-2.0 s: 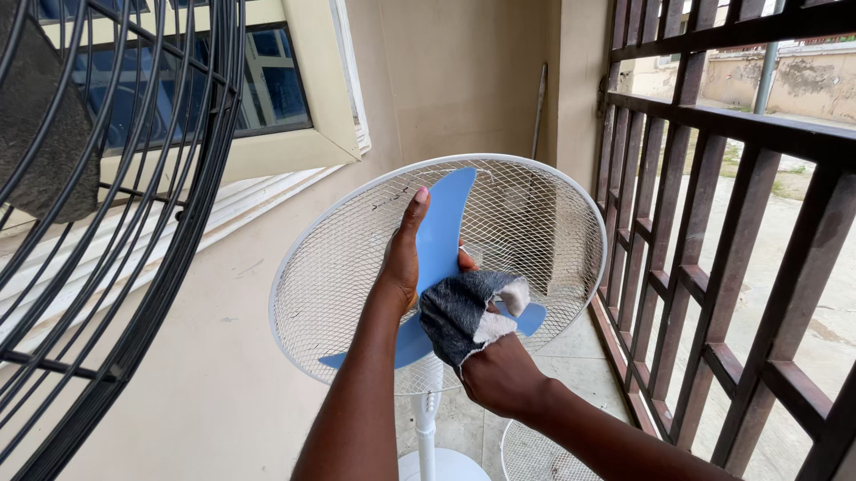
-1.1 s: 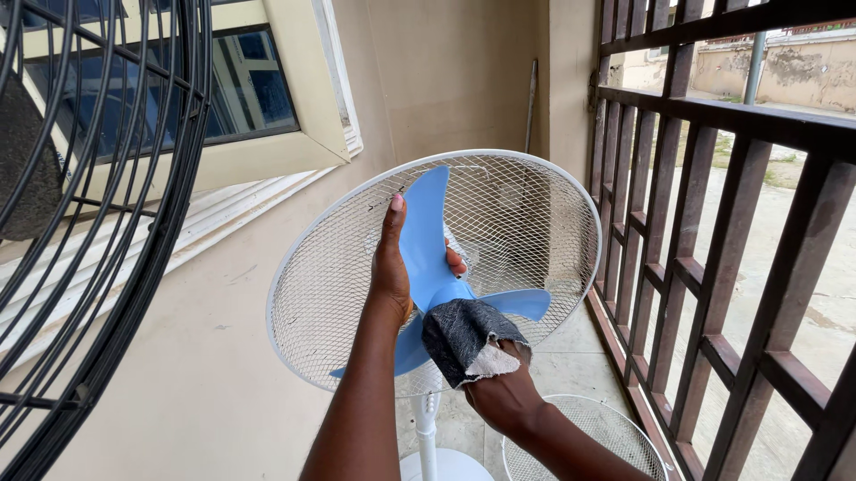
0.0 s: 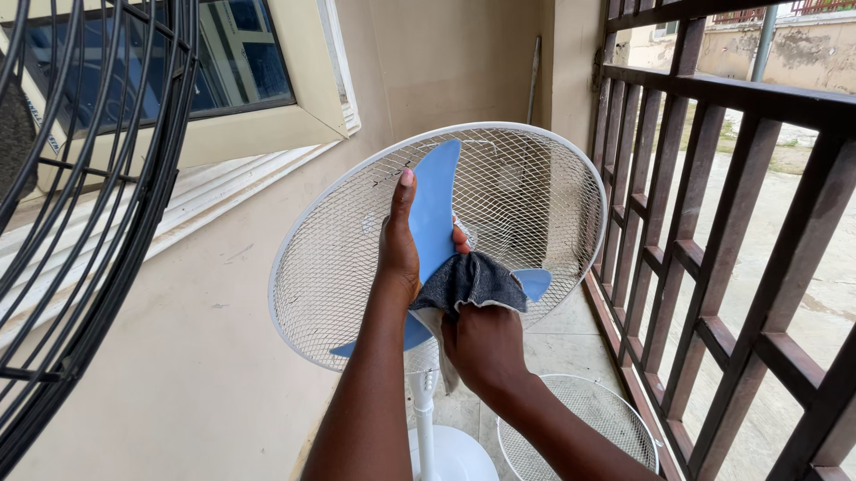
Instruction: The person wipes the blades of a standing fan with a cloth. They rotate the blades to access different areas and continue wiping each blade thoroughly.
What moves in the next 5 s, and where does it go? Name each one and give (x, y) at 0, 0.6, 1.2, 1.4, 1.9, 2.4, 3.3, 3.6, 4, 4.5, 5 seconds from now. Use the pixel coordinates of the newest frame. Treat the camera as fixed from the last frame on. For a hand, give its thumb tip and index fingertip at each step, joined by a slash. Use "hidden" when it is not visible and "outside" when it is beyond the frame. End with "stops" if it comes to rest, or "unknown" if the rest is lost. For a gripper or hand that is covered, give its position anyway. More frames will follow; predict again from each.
dark grey cleaning cloth: (468, 287) (469, 293) (479, 313) (482, 311) (542, 313) (493, 338) (526, 371) (481, 343) (536, 348) (496, 275) (472, 284)
white standing fan with blue blades: (437, 257) (429, 267) (436, 287) (434, 285) (435, 281) (436, 295) (436, 288) stops
left hand: (401, 174)/(444, 192) (373, 186)/(431, 206) (416, 184)/(455, 212) (400, 190)/(442, 202) (376, 187)/(432, 215) (400, 195)/(444, 216) (374, 200)/(430, 216) (362, 204)/(421, 224) (350, 209)/(415, 234) (371, 203)/(433, 226) (409, 205)/(454, 229)
right hand: (446, 323)/(459, 323) (469, 321)/(473, 318) (493, 300)/(503, 297) (496, 296)/(505, 292) (548, 300)/(551, 302) (492, 313)/(500, 307) (538, 346)/(525, 348) (503, 307)/(486, 304) (551, 316)/(542, 309) (484, 298)/(487, 285) (429, 312)/(461, 287)

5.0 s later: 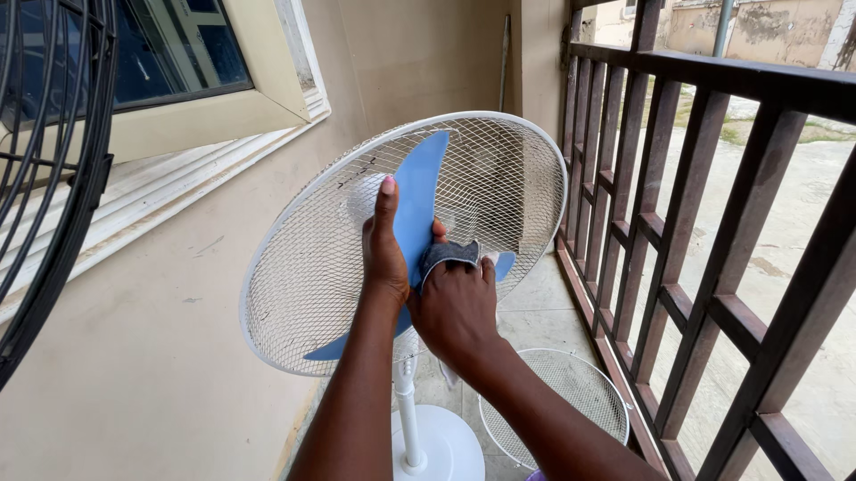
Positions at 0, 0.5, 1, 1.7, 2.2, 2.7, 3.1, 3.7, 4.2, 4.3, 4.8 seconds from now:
dark grey cleaning cloth: (449, 258) (464, 247) (454, 268) (456, 286) (460, 283) (461, 308) (472, 288) (450, 324) (469, 292) (455, 315) (468, 344)
white standing fan with blue blades: (416, 257) (419, 237) (428, 230) (436, 240) (437, 245) (439, 249) (444, 245) (445, 245) (442, 248) (445, 246) (446, 240)
left hand: (383, 182)/(429, 205) (449, 242)/(449, 236) (445, 221)/(463, 239) (467, 250)/(464, 245) (467, 269)/(476, 237) (470, 269)/(476, 242) (477, 262)/(478, 244) (479, 257)/(472, 245) (476, 263)/(470, 248) (477, 264)/(469, 251) (479, 256)/(470, 245)
right hand: (409, 287)/(439, 262) (408, 284)/(433, 267) (436, 315)/(438, 293) (443, 329)/(440, 301) (455, 326)/(443, 303) (452, 341)/(453, 311) (461, 317)/(462, 312) (454, 319)/(459, 312) (448, 304)/(469, 317) (452, 299)/(474, 312) (479, 283)/(482, 302)

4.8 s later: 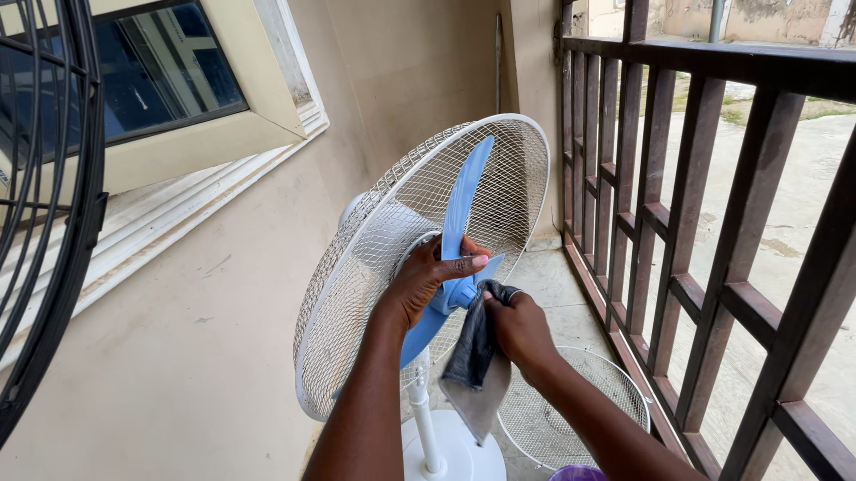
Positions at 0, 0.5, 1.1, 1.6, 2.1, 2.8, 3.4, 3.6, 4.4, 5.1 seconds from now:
dark grey cleaning cloth: (477, 354) (483, 287) (439, 332) (430, 336) (442, 324) (449, 339) (456, 350) (465, 351) (444, 381) (473, 292)
left hand: (484, 266)/(474, 254) (467, 260)/(471, 256) (463, 261)/(471, 252) (466, 266)/(469, 251) (456, 268)/(466, 251) stops
right hand: (485, 292)/(489, 310) (457, 314)/(456, 304) (438, 368)/(433, 348) (426, 361)/(427, 344) (447, 366)/(444, 358) (460, 381)/(451, 369) (460, 388)/(457, 365) (470, 392)/(464, 368) (457, 377)/(464, 365) (447, 314)/(452, 293)

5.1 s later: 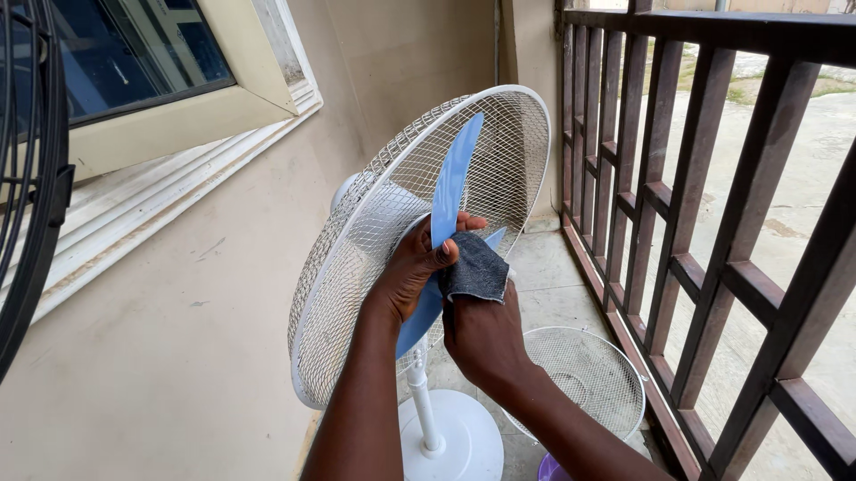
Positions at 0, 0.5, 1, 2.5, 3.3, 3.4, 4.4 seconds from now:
dark grey cleaning cloth: (472, 271) (485, 275) (471, 331) (476, 177) (544, 339) (563, 340) (459, 239)
left hand: (452, 247)/(468, 215) (457, 253)/(476, 224) (459, 246)/(472, 227) (452, 250)/(455, 224) (456, 256)/(466, 205) (458, 255)/(468, 210) (464, 280)/(458, 227)
right hand: (445, 294)/(450, 273) (453, 288)/(471, 311) (484, 266)/(467, 279) (472, 191)/(484, 179) (516, 327)/(503, 297) (535, 328)/(521, 302) (449, 251)/(459, 225)

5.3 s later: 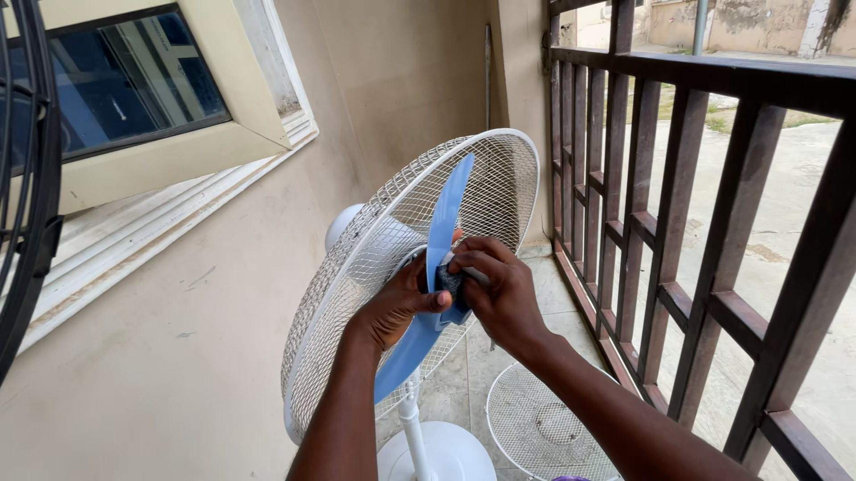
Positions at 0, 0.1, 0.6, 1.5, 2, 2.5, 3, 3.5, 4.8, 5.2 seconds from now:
dark grey cleaning cloth: (452, 283) (456, 289) (456, 281) (449, 277) (475, 316) (458, 322) (485, 319) (483, 253) (448, 302) (444, 252)
left hand: (449, 302)/(457, 236) (426, 293)/(453, 238) (410, 278)/(459, 241) (423, 275)/(458, 249) (427, 274)/(457, 249) (430, 284)/(457, 250) (427, 281)/(453, 253) (430, 280)/(450, 252) (426, 278)/(453, 253) (423, 278)/(441, 252)
right hand: (464, 287)/(454, 271) (454, 305)/(450, 281) (438, 285)/(449, 273) (441, 286)/(448, 273) (448, 272)/(454, 264) (449, 321)/(450, 309) (509, 306)/(484, 261) (492, 237)/(495, 195) (459, 317)/(444, 262) (457, 286)/(442, 222)

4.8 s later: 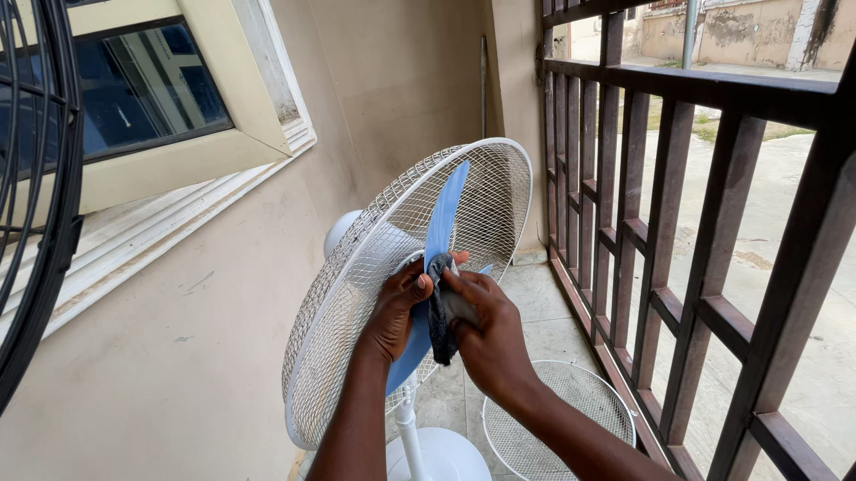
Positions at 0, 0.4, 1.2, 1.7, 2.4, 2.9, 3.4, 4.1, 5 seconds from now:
dark grey cleaning cloth: (447, 307) (443, 259) (433, 282) (441, 250) (442, 242) (444, 251) (447, 246) (438, 268) (442, 268)
white standing fan with blue blades: (432, 259) (417, 268) (414, 267) (418, 275) stops
left hand: (426, 284)/(452, 259) (422, 284)/(440, 258) stops
right hand: (457, 323)/(443, 269) (456, 292)/(442, 229) (450, 315)/(431, 256) (460, 290)/(445, 222) (460, 284)/(449, 206) (453, 303)/(450, 218) (454, 299)/(455, 213) (456, 328)/(442, 240) (454, 326)/(445, 239)

